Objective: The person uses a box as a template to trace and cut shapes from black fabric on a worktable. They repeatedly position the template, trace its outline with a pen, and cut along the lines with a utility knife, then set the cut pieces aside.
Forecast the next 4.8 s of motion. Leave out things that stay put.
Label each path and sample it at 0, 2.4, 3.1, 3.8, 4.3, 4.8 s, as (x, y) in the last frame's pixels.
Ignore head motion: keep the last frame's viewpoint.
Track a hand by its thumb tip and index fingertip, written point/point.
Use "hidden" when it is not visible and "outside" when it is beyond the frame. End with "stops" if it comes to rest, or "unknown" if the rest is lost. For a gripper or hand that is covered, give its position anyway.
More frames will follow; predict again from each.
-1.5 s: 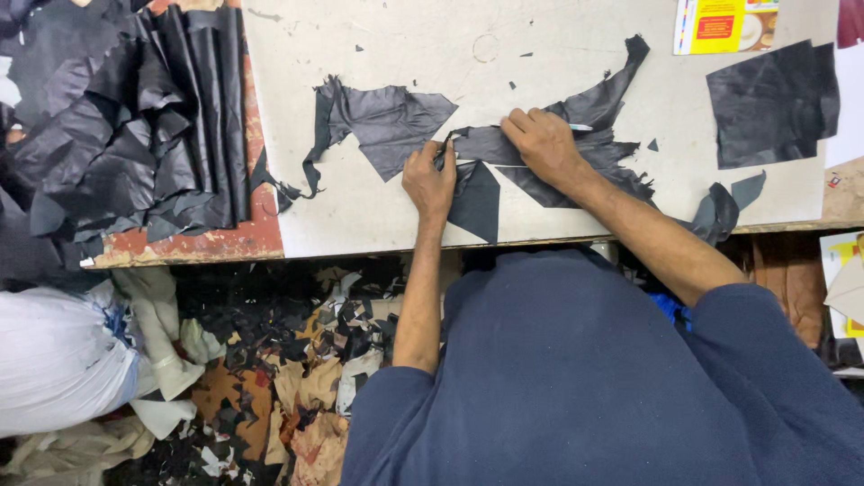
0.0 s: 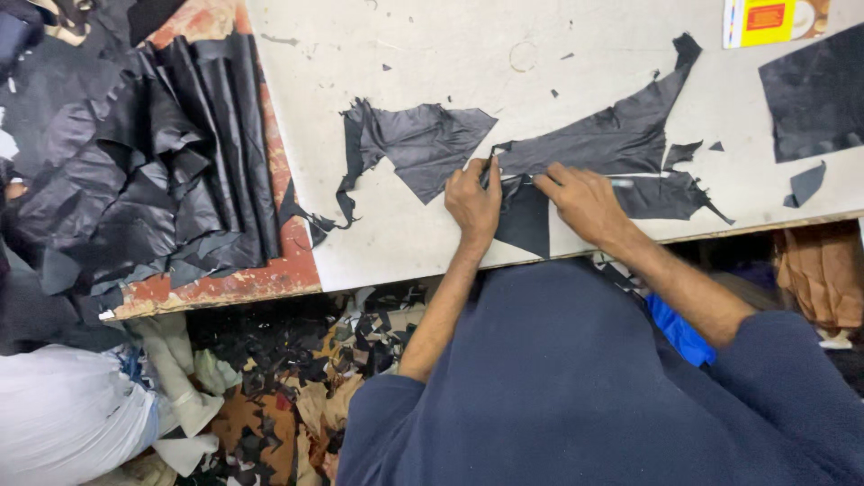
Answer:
ragged black leather offcut: (432, 146) (441, 152) (476, 148) hidden hidden hidden
tapered black leather strip: (624, 128) (624, 128) (637, 108) hidden hidden hidden
teal utility knife: hidden hidden (664, 63) (850, 204) outside outside
left hand: (494, 162)/(486, 166) (417, 170)/(417, 151) (503, 167)/(506, 150) (718, 259)/(758, 221) (717, 274)/(710, 221) outside

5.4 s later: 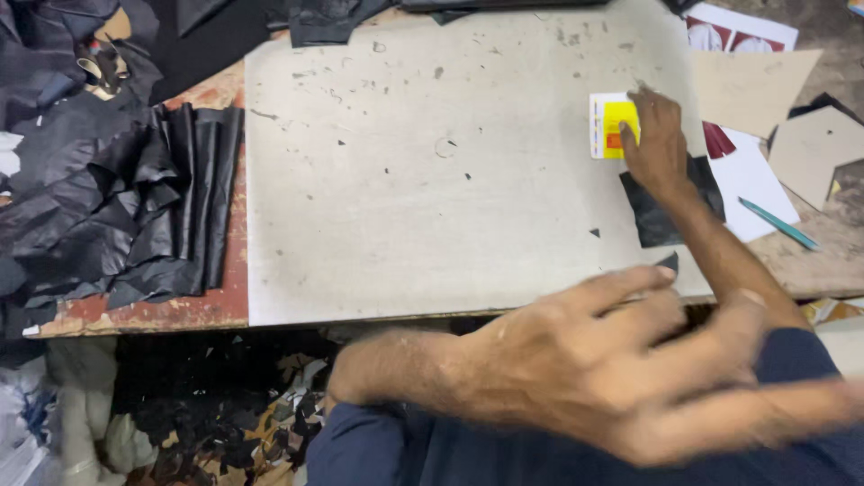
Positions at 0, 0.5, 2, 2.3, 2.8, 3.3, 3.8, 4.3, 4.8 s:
large frayed black leather piece: hidden hidden (468, 118) (428, 151) (442, 214) (443, 217) (455, 215) stops
left hand: (715, 376)/(786, 363) (358, 267)/(360, 251) (377, 85)/(376, 80) (374, 169)/(374, 168) (421, 249)/(395, 218) (562, 334)/(572, 264) (428, 208)/(429, 169) (414, 185)/(419, 153) (416, 186)/(416, 152)
right hand: (621, 130)/(630, 96) (640, 4)/outside (578, 147)/(584, 143) (553, 197)/(569, 182) (555, 246)/(582, 237) (567, 254)/(564, 230) (508, 303)/(528, 242) (398, 292)/(410, 222) (472, 278)/(490, 223)

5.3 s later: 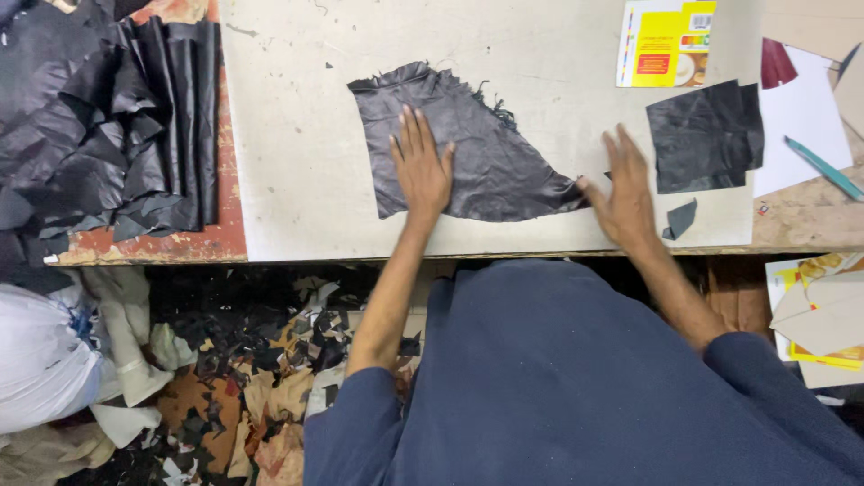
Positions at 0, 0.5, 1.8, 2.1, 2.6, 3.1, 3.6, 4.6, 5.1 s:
square yellow cardboard template: (667, 45) (657, 38) (403, 171) stops
left hand: (457, 140)/(420, 107) (561, 231)/(553, 181) (375, 203)/(368, 189) (380, 203)/(374, 193) (375, 205)/(375, 194) (379, 205)/(380, 193) (393, 187)/(399, 159) (437, 189)/(430, 146) (430, 184)/(432, 145)
right hand: (582, 182)/(613, 133) (632, 73)/outside (425, 182)/(422, 154) (427, 183)/(419, 150) (431, 184)/(418, 153) (429, 189)/(416, 158) (430, 188)/(414, 163) (782, 155)/(773, 146) (752, 154)/(751, 144)

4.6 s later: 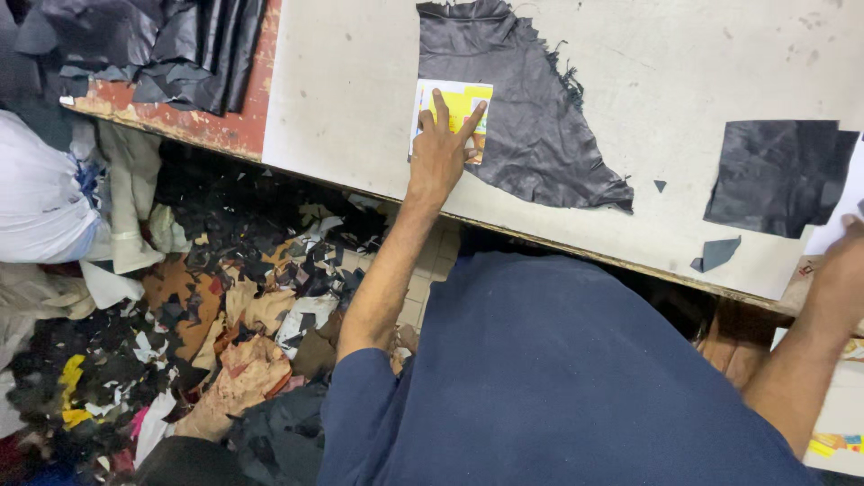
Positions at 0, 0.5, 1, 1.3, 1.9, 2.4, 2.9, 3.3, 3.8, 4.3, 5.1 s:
teal utility knife: hidden hidden (549, 111) (480, 80) hidden hidden (525, 113) (526, 115) (505, 223) (522, 203) (549, 171)
left hand: (476, 150)/(486, 101) (470, 143)/(487, 101) (502, 148)/(499, 99) (498, 139)/(501, 103) (497, 153)/(491, 121) (499, 159)/(496, 105) (497, 154)/(508, 104) (503, 162)/(513, 103) (505, 165)/(516, 105) (477, 117)/(510, 105) (456, 113)/(492, 101)
right hand: (853, 225)/(848, 212) (820, 214)/(823, 204) (554, 130)/(549, 111) (481, 83)/(469, 67) (468, 92)/(455, 79) (559, 110)/(531, 92) (524, 118)/(528, 105) (524, 119)/(527, 105) (500, 225)/(507, 208) (460, 170)/(447, 156) (541, 184)/(518, 166)

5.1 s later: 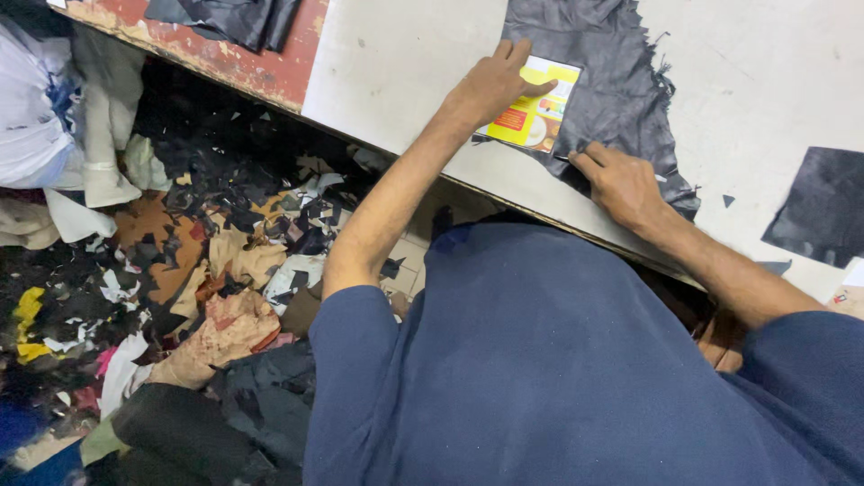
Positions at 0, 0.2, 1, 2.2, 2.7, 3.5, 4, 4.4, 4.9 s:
square yellow cardboard template: (529, 105) (529, 105) (529, 105) (475, 193) outside hidden hidden hidden hidden
teal utility knife: (607, 167) (568, 156) (577, 196) hidden hidden (639, 179) (631, 170) (622, 173) (623, 173)
notched polygon cardboard template: hidden hidden outside hidden hidden (619, 148) (607, 141) stops
black leather square: hidden hidden (503, 83) (842, 184) stops
left hand: (516, 89)/(557, 81) (496, 105)/(533, 78) (472, 57)/(458, 48) (453, 190)/(469, 138) outside (524, 191)/(530, 177) (540, 168)/(542, 147) stops
right hand: (596, 179)/(575, 157) (578, 171)/(570, 151) (575, 207)/(567, 184) unknown

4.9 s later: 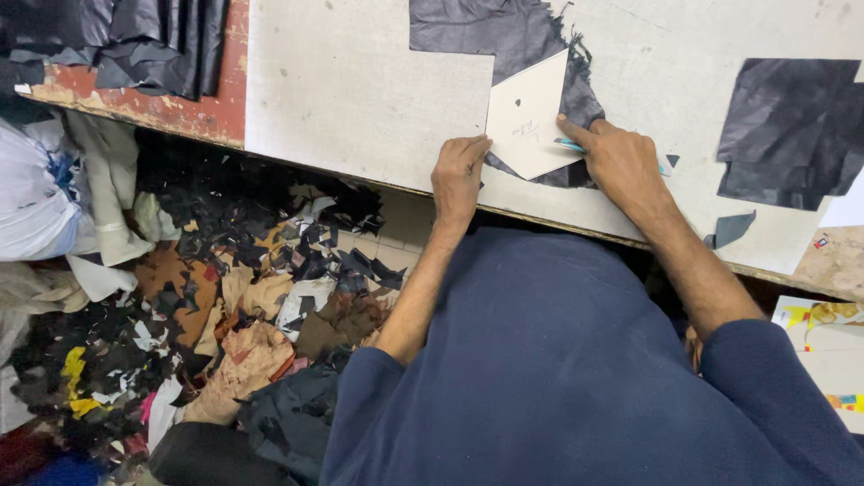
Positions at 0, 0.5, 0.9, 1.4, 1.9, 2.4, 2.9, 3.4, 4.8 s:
teal utility knife: (574, 146) (577, 147) (577, 146) (576, 144) (601, 61) (581, 56) (576, 54) (578, 35) (639, 177)
notched polygon cardboard template: (528, 119) (527, 119) (529, 119) (529, 116) (530, 113) (530, 114) (529, 115) (531, 115) (587, 132)
left hand: (485, 152)/(487, 141) (486, 148)/(486, 132) (488, 145)/(488, 130) (536, 155)/(544, 99) (541, 151)/(554, 84) (540, 149)/(554, 80) (541, 151)/(554, 80) (541, 154)/(561, 71) (538, 114)/(551, 105)
right hand: (592, 143)/(562, 118) (581, 152)/(562, 118) (582, 149)/(564, 119) (592, 143)/(560, 114) (583, 64)/(598, 45) (570, 69)/(593, 50) (576, 66)/(591, 53) (569, 48)/(578, 32) (620, 165)/(618, 143)

